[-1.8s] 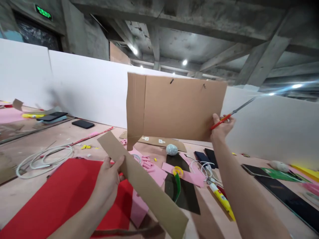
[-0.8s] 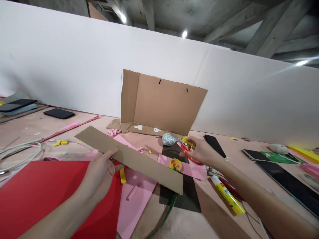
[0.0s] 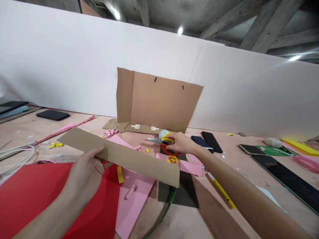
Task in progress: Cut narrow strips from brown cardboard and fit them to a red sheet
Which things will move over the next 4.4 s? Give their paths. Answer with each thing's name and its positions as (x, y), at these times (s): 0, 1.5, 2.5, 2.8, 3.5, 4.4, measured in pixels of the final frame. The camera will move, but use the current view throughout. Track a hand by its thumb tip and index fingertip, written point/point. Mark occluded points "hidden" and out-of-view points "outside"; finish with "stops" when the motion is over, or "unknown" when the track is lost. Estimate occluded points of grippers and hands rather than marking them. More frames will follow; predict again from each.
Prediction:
wide brown cardboard strip: (122, 155) (155, 176) (129, 141) (126, 139) (133, 141) (156, 162)
red and yellow scissors: (163, 141) (171, 160) (200, 183) (198, 195) (197, 189) (195, 197)
left hand: (104, 149)/(100, 150) (158, 165)/(157, 164) (133, 144)/(128, 142) (132, 144)/(128, 142) (134, 145)/(129, 143) (119, 168)/(116, 159)
right hand: (167, 147)/(166, 145) (161, 168)/(167, 160) (204, 191)/(200, 182) (208, 203)/(199, 197) (209, 195)/(193, 186) (217, 182)/(213, 186)

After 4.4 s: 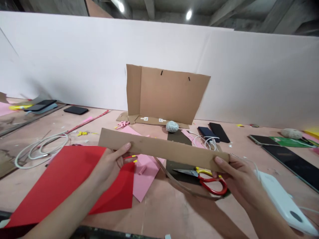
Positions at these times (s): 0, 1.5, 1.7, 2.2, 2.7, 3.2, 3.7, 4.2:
wide brown cardboard strip: (162, 149) (145, 137) (143, 148) (144, 153) (164, 150) (164, 158) (163, 162) (164, 163)
narrow green and brown cardboard strip: (183, 188) (178, 191) (224, 208) (200, 199) stops
small pink paper roll: (142, 171) (142, 171) (142, 171) (142, 167) (142, 163) (143, 169) (140, 171) (137, 172)
left hand: (133, 151)/(130, 146) (101, 150)/(101, 149) (102, 155)/(102, 154) (114, 161)/(115, 160) (138, 166)/(142, 154) (140, 173)/(147, 167) (137, 174)/(145, 179) (138, 177)/(146, 180)
right hand: (214, 164)/(212, 169) (178, 173)/(174, 171) (137, 185)/(145, 175) (151, 186)/(136, 181) (145, 169)/(143, 166) (147, 174)/(144, 173) (148, 177)/(145, 181) (148, 178)/(143, 183)

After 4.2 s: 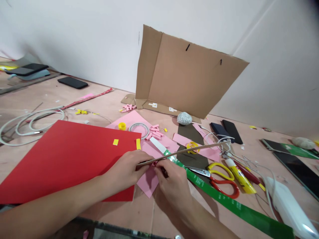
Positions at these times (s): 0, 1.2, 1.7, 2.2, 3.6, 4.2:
wide brown cardboard strip: (178, 153) (172, 140) (166, 160) (139, 165) (138, 85) (113, 71)
red and yellow scissors: (211, 175) (211, 175) (215, 171) (226, 161) (179, 164) (209, 177)
narrow green and brown cardboard strip: (214, 194) (214, 194) (214, 194) (214, 194) (214, 194) (184, 187)
small pink paper roll: (155, 164) (164, 182) (160, 194) stops
left hand: (147, 164)/(156, 168) (125, 123)/(121, 116) (113, 110)/(108, 105) (136, 104)/(134, 106) (153, 112)/(154, 114) (140, 103)/(140, 104)
right hand: (159, 166)/(153, 170) (167, 190)/(159, 188) (224, 179)/(211, 169) (223, 164)/(223, 157) (182, 175)/(167, 166) (196, 181)/(197, 174)

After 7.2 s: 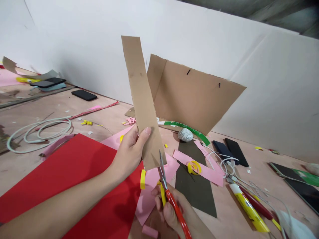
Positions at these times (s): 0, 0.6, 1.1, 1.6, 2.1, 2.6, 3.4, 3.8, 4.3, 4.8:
wide brown cardboard strip: (143, 103) (145, 103) (146, 104) (146, 102) (153, 107) (153, 109) (157, 114) stops
left hand: (152, 126)/(152, 133) (154, 127)/(153, 135) (155, 128)/(154, 135) (155, 129)/(153, 136) (159, 133)/(158, 141) (158, 134)/(158, 142) (159, 139)/(160, 151) (159, 140)/(158, 153) (160, 141)/(159, 154) (158, 142)/(157, 154)
right hand: (160, 184)/(154, 200) (152, 202)/(156, 201) (149, 215)/(160, 213) (161, 205)/(160, 212) (164, 199)/(154, 201) unknown

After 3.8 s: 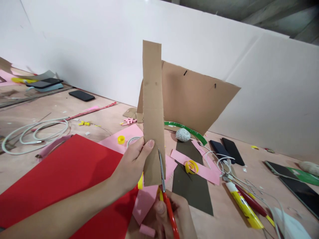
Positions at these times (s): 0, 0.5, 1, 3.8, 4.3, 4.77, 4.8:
wide brown cardboard strip: (154, 114) (155, 116) (153, 114) (159, 126) (160, 124) (160, 121) (159, 120)
red and yellow scissors: (164, 191) (164, 193) (164, 193) (168, 189) (169, 187) (168, 184) (168, 184)
left hand: (155, 139)/(154, 153) (156, 141)/(156, 153) (154, 142)/(153, 154) (162, 150)/(156, 162) (163, 153)/(160, 164) stops
right hand: (154, 203)/(151, 210) (156, 201)/(152, 212) (152, 210)/(150, 207) (152, 198)/(151, 193) (155, 187)/(152, 192) (160, 183)/(154, 177) (160, 183)/(154, 177)

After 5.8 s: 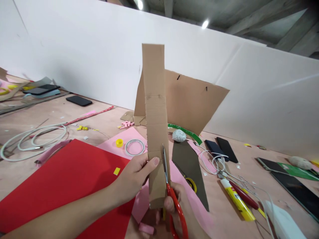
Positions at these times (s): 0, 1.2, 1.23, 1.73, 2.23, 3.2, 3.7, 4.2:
wide brown cardboard strip: (157, 127) (154, 132) (155, 132) (155, 137) (154, 139) (156, 140) (156, 135) (149, 146)
left hand: (161, 157)/(154, 172) (158, 154)/(151, 168) (158, 154)/(151, 168) (161, 156)/(152, 170) (158, 156)/(151, 169) (161, 161)/(152, 176) (148, 153)/(149, 172) (147, 154)/(152, 151)
right hand: (159, 188)/(156, 181) (159, 194)/(154, 187) (159, 194)/(154, 187) (150, 190)/(147, 194) (155, 192)/(151, 192) (165, 195)/(160, 189) (169, 192)/(163, 185) (169, 195)/(163, 189)

